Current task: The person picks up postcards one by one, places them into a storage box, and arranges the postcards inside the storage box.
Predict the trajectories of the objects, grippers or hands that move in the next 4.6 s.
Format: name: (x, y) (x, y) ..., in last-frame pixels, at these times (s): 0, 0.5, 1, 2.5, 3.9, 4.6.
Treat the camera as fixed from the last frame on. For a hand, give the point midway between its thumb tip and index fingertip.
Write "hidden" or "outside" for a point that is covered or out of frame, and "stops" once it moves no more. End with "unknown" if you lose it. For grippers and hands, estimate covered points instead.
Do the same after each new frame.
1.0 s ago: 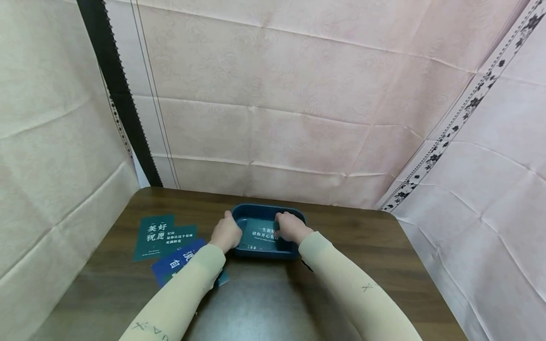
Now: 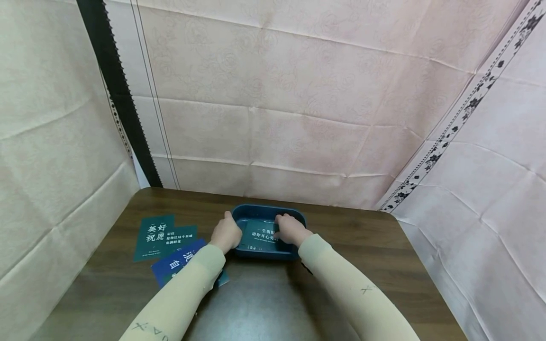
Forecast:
green postcard with three text lines and fine print: (222, 278) (222, 278) (222, 278) (199, 276) stops
left hand: (231, 220) (230, 220) (229, 220) (200, 265) (194, 269) (194, 270)
right hand: (271, 230) (271, 230) (281, 213) (301, 220) stops

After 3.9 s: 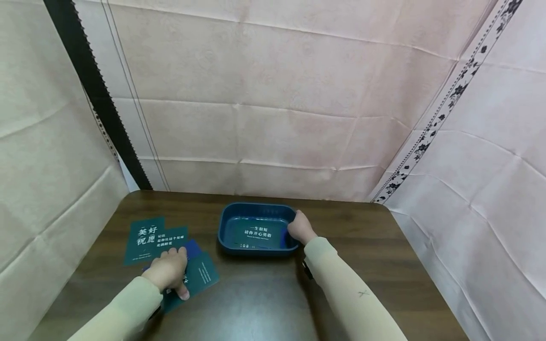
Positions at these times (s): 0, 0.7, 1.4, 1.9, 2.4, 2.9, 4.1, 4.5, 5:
green postcard with three text lines and fine print: (191, 280) (190, 280) (185, 275) (182, 274) (182, 262) (200, 223) (249, 223) (248, 228) (252, 230)
left hand: (185, 274) (185, 275) (183, 267) (180, 265) (178, 250) (191, 216) (244, 218) (246, 221) (243, 226)

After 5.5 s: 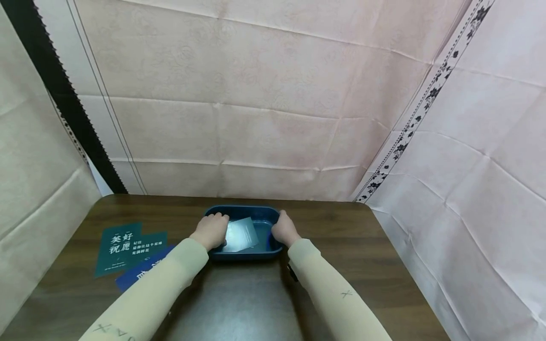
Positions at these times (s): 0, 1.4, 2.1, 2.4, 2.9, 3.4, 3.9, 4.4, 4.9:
left hand: (225, 232) (222, 219) (166, 226) (142, 229) (123, 235) (118, 240) stops

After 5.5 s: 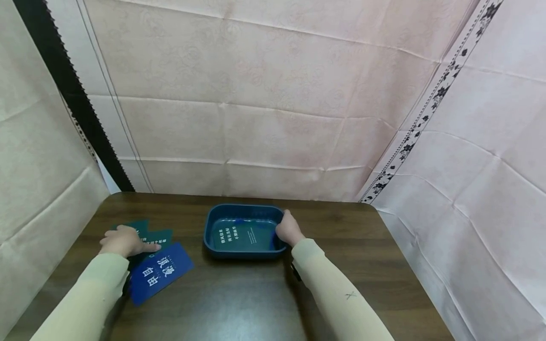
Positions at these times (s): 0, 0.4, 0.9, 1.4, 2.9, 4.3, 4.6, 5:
green postcard with text and small drawing: (157, 241) (157, 241) (157, 241) (157, 241) (159, 240) (144, 231) (145, 224) (164, 214)
left hand: (137, 239) (140, 239) (145, 238) (150, 238) (149, 236) (128, 209) (130, 201) (158, 191)

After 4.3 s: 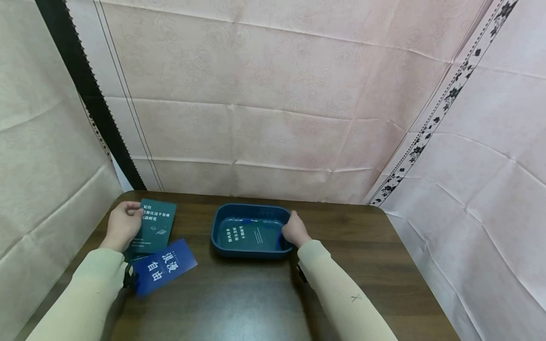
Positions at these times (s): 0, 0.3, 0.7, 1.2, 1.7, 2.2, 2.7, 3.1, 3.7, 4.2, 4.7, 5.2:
green postcard with text and small drawing: (153, 227) (154, 220) (173, 210) (209, 202) (240, 211) (247, 225) (246, 233) (246, 234) (249, 235) (248, 236) (247, 237) (244, 237)
left hand: (138, 206) (139, 198) (167, 189) (208, 186) (244, 199) (256, 210) (254, 218) (247, 223) (244, 227) (241, 231) (239, 236) (227, 220)

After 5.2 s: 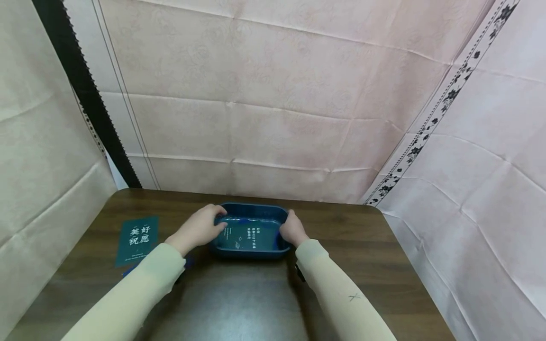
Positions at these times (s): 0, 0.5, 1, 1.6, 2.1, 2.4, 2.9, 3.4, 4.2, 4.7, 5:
blue postcard with large white characters: (131, 271) (131, 271) (131, 271) (160, 272) (160, 274) (157, 272) (156, 275) (156, 277) (160, 277) stops
left hand: (225, 219) (179, 239) (158, 252) (156, 265) (157, 265) (157, 265) (156, 265) (157, 264) (155, 265) (157, 262) (158, 256)

